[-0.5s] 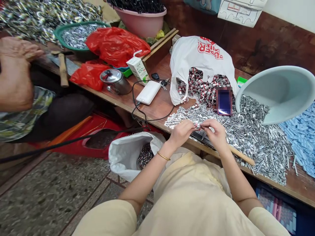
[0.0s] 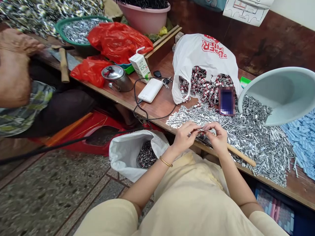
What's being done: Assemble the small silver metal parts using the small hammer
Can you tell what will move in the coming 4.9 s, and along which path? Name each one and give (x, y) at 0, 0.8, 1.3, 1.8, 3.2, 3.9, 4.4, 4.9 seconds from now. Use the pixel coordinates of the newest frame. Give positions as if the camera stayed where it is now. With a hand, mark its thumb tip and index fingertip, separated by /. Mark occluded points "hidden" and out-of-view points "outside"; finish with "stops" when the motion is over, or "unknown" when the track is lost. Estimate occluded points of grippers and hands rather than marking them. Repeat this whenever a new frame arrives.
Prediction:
red and silver metal assembly: (199, 130) (201, 137) (204, 137) (191, 134) (192, 133) (198, 133) (199, 135) (192, 136)
small silver metal pin: (204, 130) (203, 137) (206, 137) hidden hidden hidden hidden hidden
small silver metal pin: hidden hidden hidden (242, 136) (203, 126) (202, 132) (202, 134) hidden
left hand: (198, 130)/(201, 129) (199, 138)/(204, 139) (203, 138)/(206, 137) (192, 132)/(189, 132) (193, 129)/(191, 130) (199, 133)/(198, 134) (199, 136)/(200, 136) (192, 131)/(190, 132)
right hand: (206, 130)/(205, 132) (207, 139)/(203, 136) (208, 141)/(205, 138) (243, 133)/(243, 137) (204, 128)/(201, 127) (203, 136)/(201, 133) (204, 139)/(204, 139) (241, 130)/(241, 133)

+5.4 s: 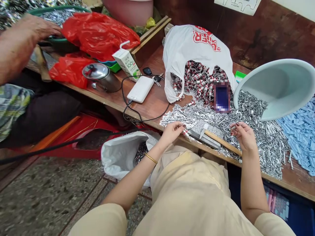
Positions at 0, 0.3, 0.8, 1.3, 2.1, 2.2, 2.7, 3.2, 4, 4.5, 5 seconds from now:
small hammer with wooden handle: (223, 143) (223, 143) (223, 143) (223, 143) (223, 143) (223, 143) (224, 144) (211, 151) (220, 153) (216, 150) (227, 142)
red and silver metal assembly: (186, 133) (187, 134) (188, 134) (188, 135) (188, 135) (188, 136) (188, 136) (188, 136) (190, 135) (189, 136) (195, 130)
small silver metal pin: (233, 127) (210, 125) (190, 127) (188, 127) (189, 127) (188, 127) hidden hidden hidden hidden hidden
left hand: (185, 127)/(184, 129) (187, 128)/(185, 131) (186, 129)/(185, 132) (187, 130)/(186, 131) (188, 130)/(187, 131) (188, 130)/(186, 131) (187, 130)/(186, 131) (186, 130)/(186, 131) (187, 130)/(191, 132) (186, 131)/(188, 134) (190, 126)/(194, 127)
right hand: (236, 124)/(235, 127) (209, 124)/(211, 127) (190, 126)/(190, 129) (188, 127)/(189, 129) (190, 127)/(190, 129) (190, 128)/(190, 129) (218, 138)/(215, 137) (206, 142)/(197, 133) (212, 140)/(204, 130) (208, 140)/(199, 131) (232, 132)/(229, 128)

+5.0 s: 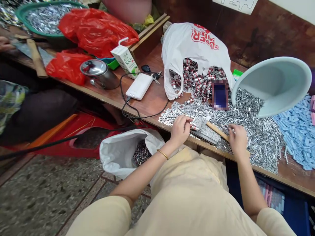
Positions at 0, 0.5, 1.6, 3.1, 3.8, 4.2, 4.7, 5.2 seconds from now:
red and silver metal assembly: (193, 126) (194, 129) (193, 128) (198, 135) (185, 131) (183, 131) (185, 130) (186, 132)
small silver metal pin: hidden (237, 121) (195, 127) (200, 134) hidden hidden hidden hidden
small silver metal pin: hidden hidden hidden hidden (245, 125) (242, 123) (247, 118) (186, 123)
left hand: (189, 122)/(193, 123) (192, 130)/(194, 127) (192, 129)/(191, 128) (197, 135)/(196, 138) (186, 128)/(184, 129) (183, 126)/(181, 127) (185, 126)/(182, 128) (185, 127)/(183, 128)
right hand: (230, 129)/(227, 125) (238, 122)/(236, 122) (197, 127)/(195, 130) (200, 138)/(198, 136) (241, 123)/(240, 125) (239, 121)/(240, 123) (243, 118)/(243, 120) (188, 125)/(188, 127)

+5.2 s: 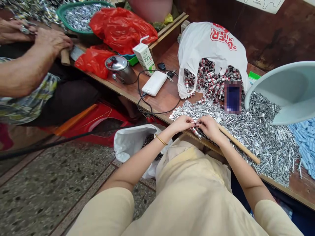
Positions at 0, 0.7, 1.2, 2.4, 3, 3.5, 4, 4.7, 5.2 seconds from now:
small hammer with wooden handle: (235, 142) (235, 142) (242, 143) (234, 145) (236, 140) stops
red and silver metal assembly: (195, 131) (196, 131) (197, 132) (198, 132) (199, 123) (203, 124) (206, 126) (204, 126) (208, 132)
small silver metal pin: hidden hidden hidden hidden hidden (252, 135) (253, 130) (207, 124) hidden
left hand: (194, 126)/(193, 127) (194, 127)/(192, 128) (194, 126)/(193, 128) (196, 126)/(195, 128) (197, 121)/(199, 122) (201, 126)/(203, 121) (201, 124)/(203, 127) (202, 124)/(204, 126) (205, 131)/(205, 135)
right hand: (198, 124)/(197, 127) (196, 123)/(199, 126) (228, 133)/(226, 131) (220, 137)/(213, 126) (225, 133)/(219, 125) (255, 135)/(256, 136) (251, 128)/(248, 129) (207, 125)/(205, 123) (212, 130)/(209, 131)

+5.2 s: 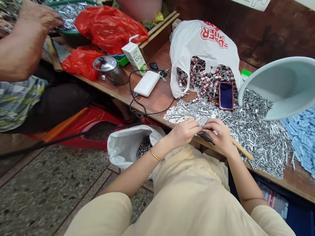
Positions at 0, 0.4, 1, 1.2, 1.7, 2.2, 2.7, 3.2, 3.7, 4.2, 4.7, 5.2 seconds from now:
red and silver metal assembly: (202, 130) (198, 136) (189, 128) stops
small silver metal pin: hidden hidden (238, 130) (244, 126) (205, 125) (193, 122) (190, 123) (191, 123) hidden hidden hidden hidden
left hand: (198, 130)/(199, 133) (198, 132)/(197, 134) (190, 123)/(186, 125) (190, 123)/(186, 124) (191, 125)/(188, 125) (190, 125)/(188, 126) (192, 124)/(187, 127) (190, 125)/(188, 126) (190, 125)/(188, 127) (189, 125)/(187, 127) (188, 125)/(185, 127) (190, 124)/(184, 127)
right hand: (205, 128)/(202, 129) (226, 130)/(224, 132) (237, 128)/(238, 132) (242, 125)/(242, 127) (207, 123)/(207, 124) (195, 122)/(194, 122) (194, 125)/(189, 128) (197, 124)/(192, 126) (196, 125)/(192, 127) (197, 124)/(190, 122) (193, 123)/(190, 121) (195, 124)/(189, 124)

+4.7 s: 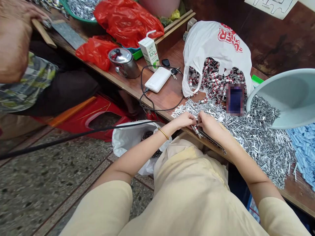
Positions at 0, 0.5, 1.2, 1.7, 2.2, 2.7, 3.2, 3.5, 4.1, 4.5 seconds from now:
right hand: (201, 124)/(198, 121) (203, 124)/(197, 123) (200, 124)/(196, 126) (200, 125)/(199, 127) stops

